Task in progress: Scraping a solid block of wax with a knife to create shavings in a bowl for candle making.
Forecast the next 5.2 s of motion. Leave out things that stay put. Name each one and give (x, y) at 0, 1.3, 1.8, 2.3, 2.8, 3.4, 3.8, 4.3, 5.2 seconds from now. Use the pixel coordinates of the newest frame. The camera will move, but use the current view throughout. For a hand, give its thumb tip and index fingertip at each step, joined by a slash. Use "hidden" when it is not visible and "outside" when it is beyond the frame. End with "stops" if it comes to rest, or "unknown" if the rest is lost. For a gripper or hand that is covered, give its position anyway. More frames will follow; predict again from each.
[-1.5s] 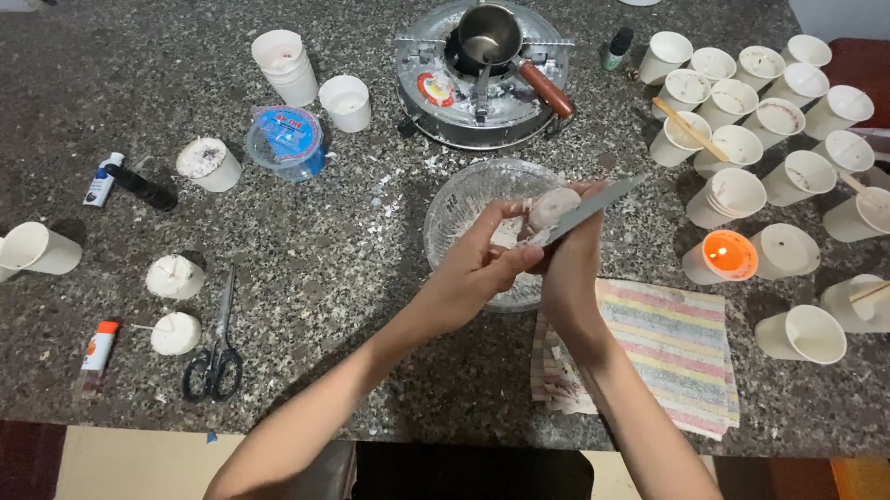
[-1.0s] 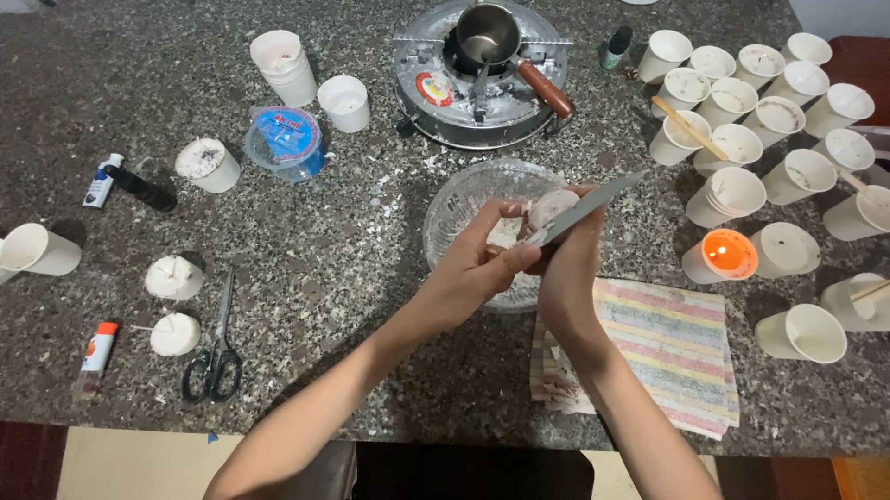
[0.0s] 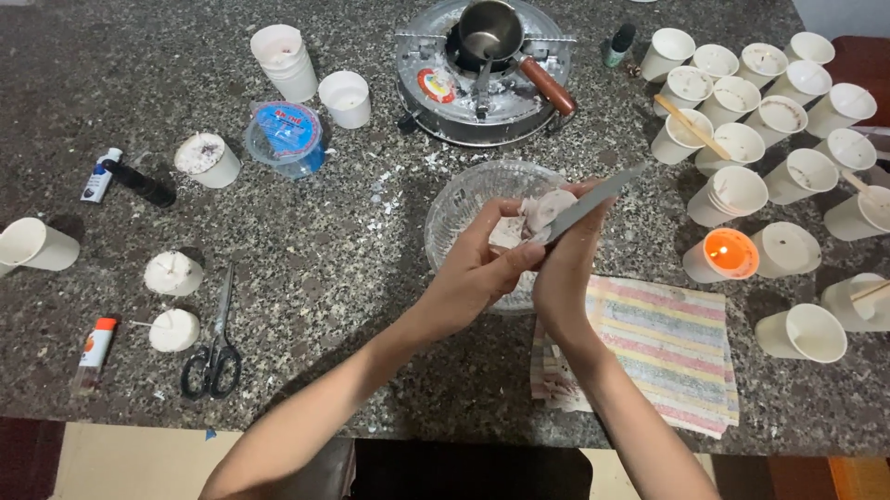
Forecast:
knife with yellow handle: (553, 229) (540, 218) (560, 235) (558, 230) (553, 222) (538, 218) (532, 210) (519, 206) (486, 225)
white wax block: (552, 210) (543, 217) (563, 202) (552, 208) (553, 202) (540, 212) (533, 217) (530, 221) (576, 195)
left hand: (538, 244)/(538, 219) (524, 232)/(525, 219) (543, 254)/(548, 201) (538, 246)/(540, 214) (533, 242)/(543, 212) (528, 231)/(521, 221) (522, 221)/(510, 219) (513, 213)/(518, 212) (495, 230)/(505, 195)
right hand: (609, 203)/(564, 189) (595, 203)/(550, 184) (625, 183)/(570, 189) (609, 201)/(555, 193) (614, 179)/(549, 184) (585, 199)/(566, 176) (575, 195)/(550, 170) (570, 204)/(535, 204) (615, 159)/(573, 185)

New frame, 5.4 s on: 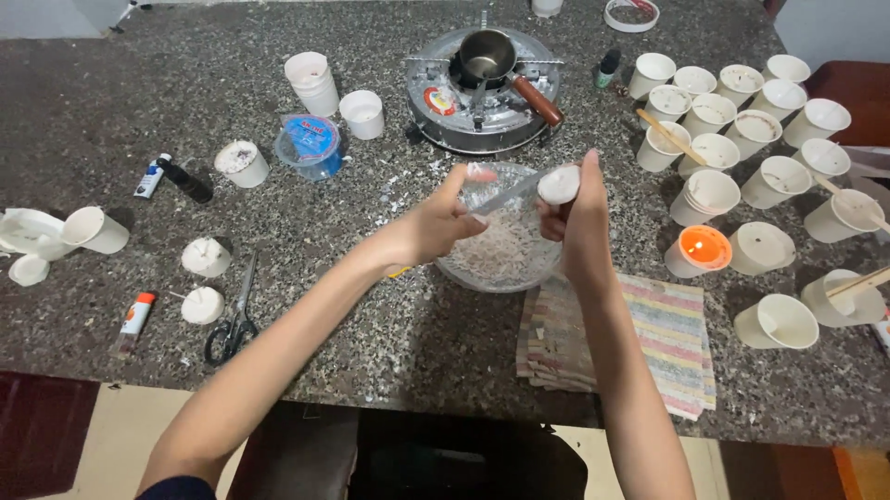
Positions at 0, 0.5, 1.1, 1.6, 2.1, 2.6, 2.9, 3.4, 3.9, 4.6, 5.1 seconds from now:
knife with yellow handle: (476, 215) (459, 211) (464, 223) (494, 183) (505, 177) (520, 195) (514, 188) (506, 183) (519, 197) (518, 192) (521, 201)
white wax block: (559, 186) (565, 184) (573, 181) (547, 173) (549, 167) (546, 165) (535, 170) (520, 193) (534, 171) (513, 189) (539, 171)
left hand: (483, 222)/(490, 184) (442, 205)/(514, 161) (489, 231)/(469, 204) (495, 170)/(526, 161) (493, 185)/(520, 153) (508, 211)/(523, 159) (503, 203)/(519, 154) (499, 200)/(496, 189) (506, 205)/(518, 161) (508, 204)/(500, 193) (513, 207)/(524, 162)
right hand: (590, 152)/(553, 180) (603, 157)/(559, 176) (600, 148)/(558, 159) (548, 161)/(531, 161) (578, 155)/(547, 147) (554, 163)/(543, 146) (541, 184)/(527, 154) (528, 186)/(506, 189) (537, 178)/(521, 157) (525, 205)/(496, 177) (544, 168)/(523, 164)

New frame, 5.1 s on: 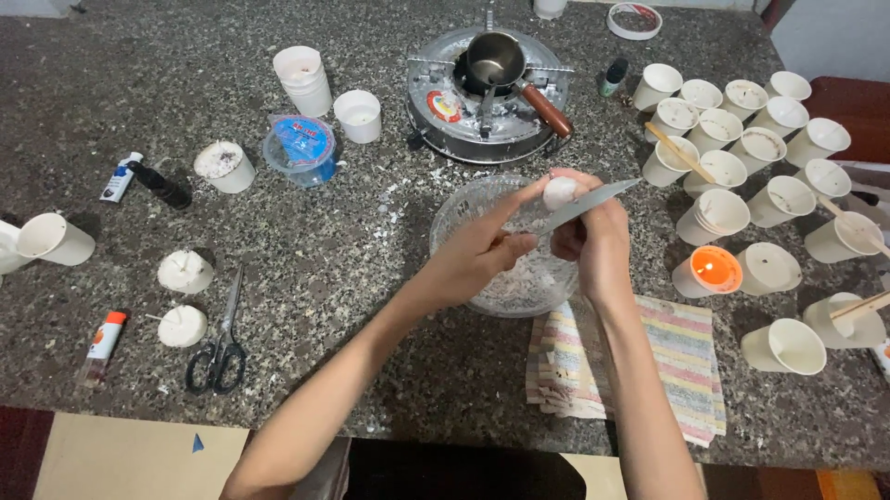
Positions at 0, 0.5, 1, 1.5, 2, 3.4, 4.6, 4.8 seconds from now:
knife with yellow handle: (544, 226) (539, 218) (527, 209) (544, 228) (543, 217) (537, 204) (550, 224) (539, 207)
white wax block: (562, 194) (550, 206) (535, 223) (561, 201) (549, 215) (534, 228) (558, 204) (550, 224)
left hand: (537, 234)/(546, 185) (523, 230)/(535, 208) (519, 220)/(515, 218) (538, 237)/(549, 189) (530, 230)/(530, 218) (525, 218)/(520, 217) (540, 237)/(546, 211) (530, 221)/(532, 212)
right hand: (568, 193)/(544, 185) (555, 216)/(533, 195) (544, 212)/(518, 218) (574, 186)/(543, 192) (544, 221)/(526, 206) (559, 201)/(526, 215) (571, 202)/(568, 198) (566, 199)/(562, 201)

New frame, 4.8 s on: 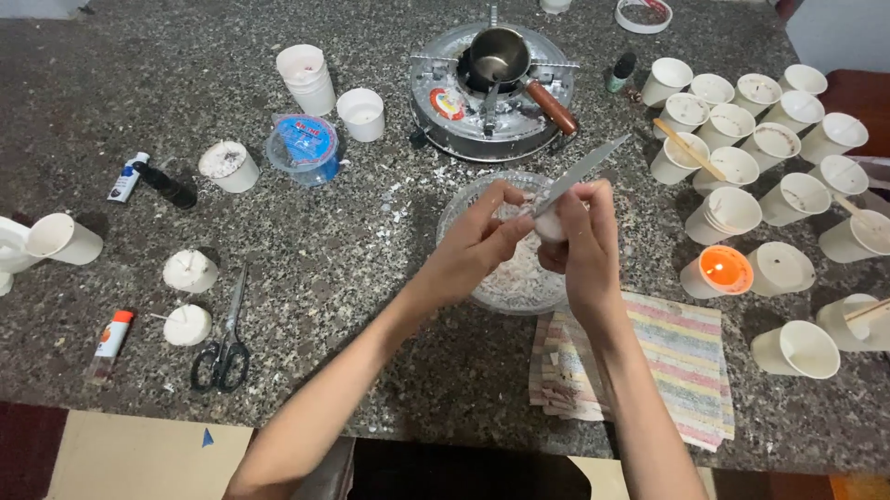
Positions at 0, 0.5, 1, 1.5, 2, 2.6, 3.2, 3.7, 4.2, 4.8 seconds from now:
knife with yellow handle: (540, 206) (559, 230) (538, 206) (552, 220) (553, 226) (558, 234) (556, 226) (529, 197) (499, 238) (511, 234)
white wax block: (551, 222) (562, 204) (544, 226) (562, 189) (566, 199) (568, 200) (553, 208) (529, 225) (555, 217) (783, 262)
left hand: (530, 219)/(533, 210) (544, 244)/(553, 201) (527, 219)/(525, 210) (541, 233)/(548, 190) (543, 239)/(554, 186) (547, 244)/(556, 189) (540, 239)/(545, 209) (519, 206)/(516, 210) (523, 206)/(530, 203) (538, 235)/(515, 176)
right hand: (567, 197)/(563, 200) (570, 202)/(575, 205) (559, 205)/(556, 207) (572, 193)/(552, 200) (574, 192)/(564, 204) (576, 190)/(563, 213) (556, 198)/(539, 210) (535, 205)/(525, 228) (547, 231)/(553, 206) (789, 255)/(797, 251)

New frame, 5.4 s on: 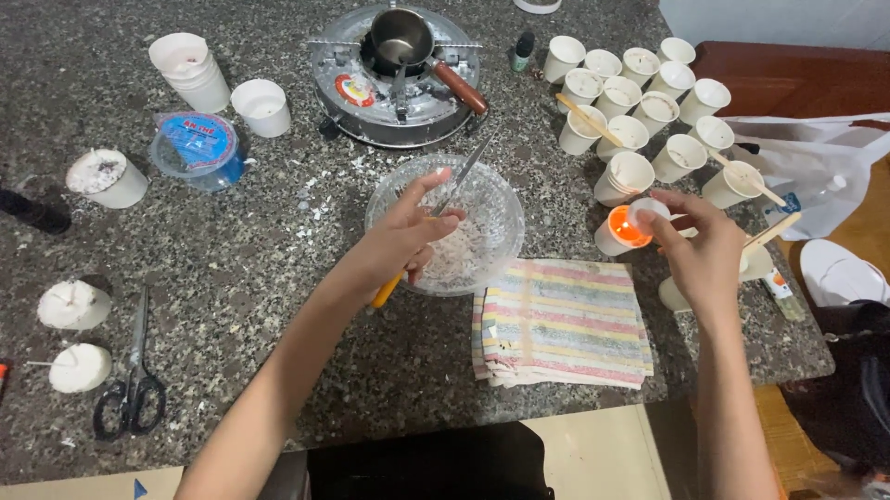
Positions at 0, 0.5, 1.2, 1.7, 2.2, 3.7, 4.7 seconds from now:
knife with yellow handle: (434, 219) (436, 218) (436, 218) (435, 218) (432, 210) (430, 174) (430, 170)
white wax block: (648, 215) (647, 213) (645, 215) (654, 212) (605, 200) (495, 168) (453, 198)
left hand: (456, 219)/(452, 174) (456, 219)/(456, 183) (456, 219)/(455, 185) (455, 219)/(455, 184) (444, 216)/(440, 202) (417, 174)/(429, 188) (418, 185)/(406, 155)
right hand: (644, 210)/(651, 198) (637, 209)/(650, 196) (640, 209)/(649, 197) (656, 206)/(659, 194) (616, 199)/(615, 178) (505, 155)/(487, 148) (450, 207)/(458, 198)

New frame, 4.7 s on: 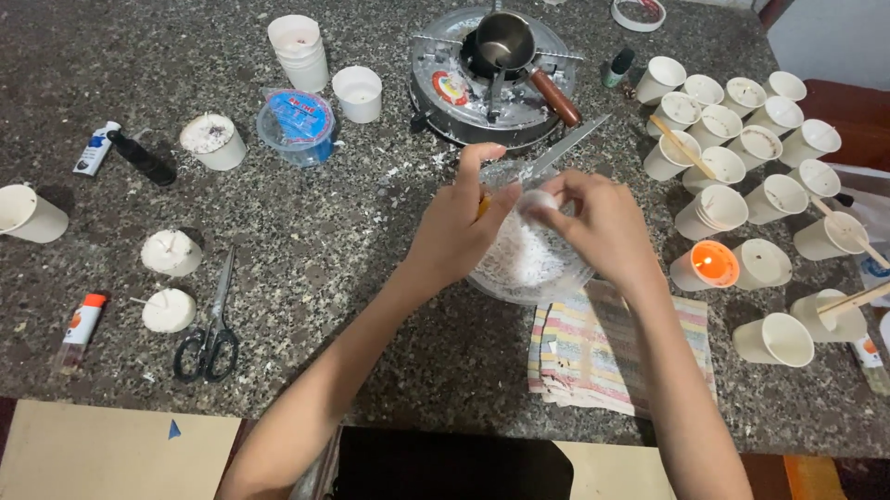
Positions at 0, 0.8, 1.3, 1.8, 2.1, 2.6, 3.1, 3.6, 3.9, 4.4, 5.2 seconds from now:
knife with yellow handle: (526, 175) (519, 165) (520, 163) (520, 164) (515, 156) (557, 204) (559, 205) (560, 208) (559, 208) (548, 192) (552, 204)
white wax block: (537, 206) (548, 205) (531, 221) (529, 215) (549, 184) (561, 170) (569, 174) (566, 178) (570, 181) (572, 202) (570, 206)
left hand: (512, 188)/(502, 157) (508, 179)/(499, 145) (507, 178)/(500, 144) (511, 178)/(503, 146) (494, 166)/(502, 137) (542, 214)/(546, 155) (546, 217)/(556, 161) (547, 222)/(553, 155) (546, 224)/(544, 154) (538, 210)/(537, 149) (547, 220)/(539, 149)
right hand: (533, 214)/(541, 206) (553, 193)/(536, 189) (511, 228)/(514, 218) (515, 221)/(514, 211) (565, 174)/(541, 170) (582, 156)/(565, 177) (593, 170)/(567, 192) (584, 178)/(560, 194) (589, 179)/(567, 193) (571, 170)/(552, 206) (567, 171)/(556, 205)

